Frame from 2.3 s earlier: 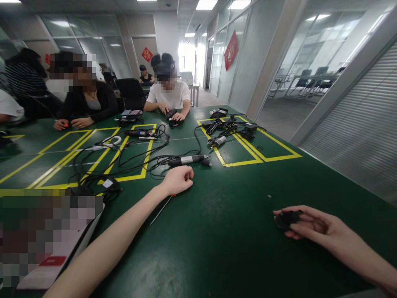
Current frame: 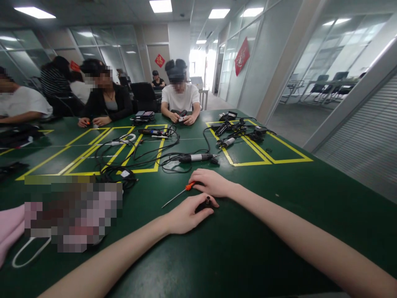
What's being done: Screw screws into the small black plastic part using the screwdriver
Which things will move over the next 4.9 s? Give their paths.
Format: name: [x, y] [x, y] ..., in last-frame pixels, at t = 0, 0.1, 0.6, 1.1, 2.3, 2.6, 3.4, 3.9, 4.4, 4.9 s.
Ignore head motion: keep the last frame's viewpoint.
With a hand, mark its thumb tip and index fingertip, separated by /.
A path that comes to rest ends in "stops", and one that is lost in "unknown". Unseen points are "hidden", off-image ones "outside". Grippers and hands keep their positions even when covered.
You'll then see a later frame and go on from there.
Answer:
small black plastic part: [204, 204] [205, 205] [206, 195] [205, 197] [205, 198] stops
orange and black screwdriver: [187, 189] [194, 180] [238, 141] [234, 164] [226, 171] [227, 169] [229, 169] [241, 166] [237, 168] [239, 163]
left hand: [214, 211]/[219, 209] [214, 211]/[219, 209] [216, 202]/[218, 199] [214, 206]/[216, 201] [213, 207]/[213, 205] [213, 207]/[215, 204] [217, 209]/[217, 200] [212, 212]/[210, 198] [207, 207]/[207, 198] [208, 208]/[207, 199]
right hand: [194, 187]/[189, 188] [201, 181]/[196, 180] [234, 140]/[239, 130] [217, 164]/[213, 151] [214, 170]/[209, 158] [214, 170]/[210, 158] [216, 163]/[207, 157] [228, 161]/[232, 170] [224, 152]/[219, 166] [227, 148]/[223, 165]

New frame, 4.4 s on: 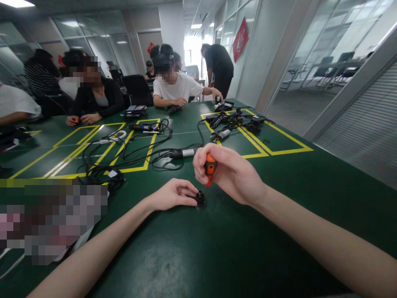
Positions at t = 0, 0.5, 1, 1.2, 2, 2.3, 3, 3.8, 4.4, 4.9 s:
orange and black screwdriver: [210, 174] [212, 168] [214, 168] [216, 169] [212, 169] [215, 172] [211, 172] [216, 172] [212, 170] [210, 169]
left hand: [198, 207]/[199, 196] [199, 208]/[199, 198] [199, 210]/[203, 195] [200, 213]/[199, 196] [201, 211]/[202, 201] [199, 211]/[205, 192] [197, 215]/[198, 198] [200, 212]/[198, 198] [205, 215]/[200, 202] [204, 214]/[200, 202]
right hand: [207, 149]/[203, 165] [211, 144]/[207, 164] [212, 142]/[210, 166] [214, 144]/[214, 160] [210, 149]/[212, 164] [215, 144]/[207, 166] [206, 150]/[207, 166] [213, 143]/[205, 168] [213, 149]/[209, 165] [211, 150]/[208, 165]

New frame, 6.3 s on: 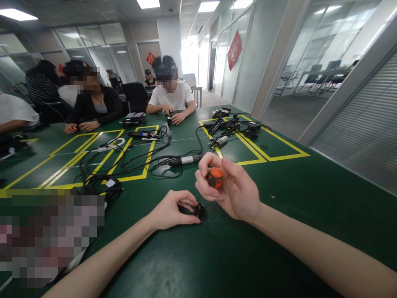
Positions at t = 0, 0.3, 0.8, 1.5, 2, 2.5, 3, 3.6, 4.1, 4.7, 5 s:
right hand: [213, 158]/[208, 178] [210, 156]/[209, 178] [210, 159]/[211, 181] [216, 158]/[211, 178] [213, 160]/[211, 180] [215, 158]/[209, 178] [219, 157]/[213, 177] [216, 160]/[213, 173] [211, 160]/[206, 177] [211, 156]/[213, 192] [215, 162]/[210, 182]

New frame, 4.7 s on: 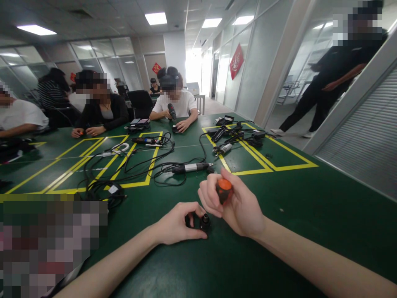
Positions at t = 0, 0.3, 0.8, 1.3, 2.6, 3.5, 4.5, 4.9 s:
right hand: [219, 166]/[220, 204] [223, 173]/[217, 193] [221, 172]/[214, 191] [223, 169]/[213, 190] [221, 166]/[217, 201] [220, 168]/[212, 191] [219, 169]/[214, 197] [221, 174]/[216, 189]

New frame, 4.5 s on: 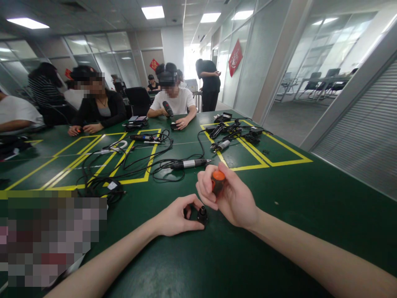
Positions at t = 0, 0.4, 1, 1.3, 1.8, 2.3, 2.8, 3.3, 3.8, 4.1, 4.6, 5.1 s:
left hand: [205, 230]/[202, 213] [205, 230]/[204, 214] [203, 228]/[205, 210] [201, 227]/[202, 210] [198, 224]/[202, 210] [202, 230]/[204, 211] stops
right hand: [215, 163]/[210, 190] [217, 167]/[212, 182] [217, 165]/[213, 180] [212, 165]/[211, 194] [215, 166]/[213, 194] [215, 168]/[214, 179] [219, 168]/[216, 183] [218, 167]/[217, 187] [217, 166]/[218, 188] [218, 170]/[218, 187] [221, 174]/[218, 183] [222, 175]/[216, 183]

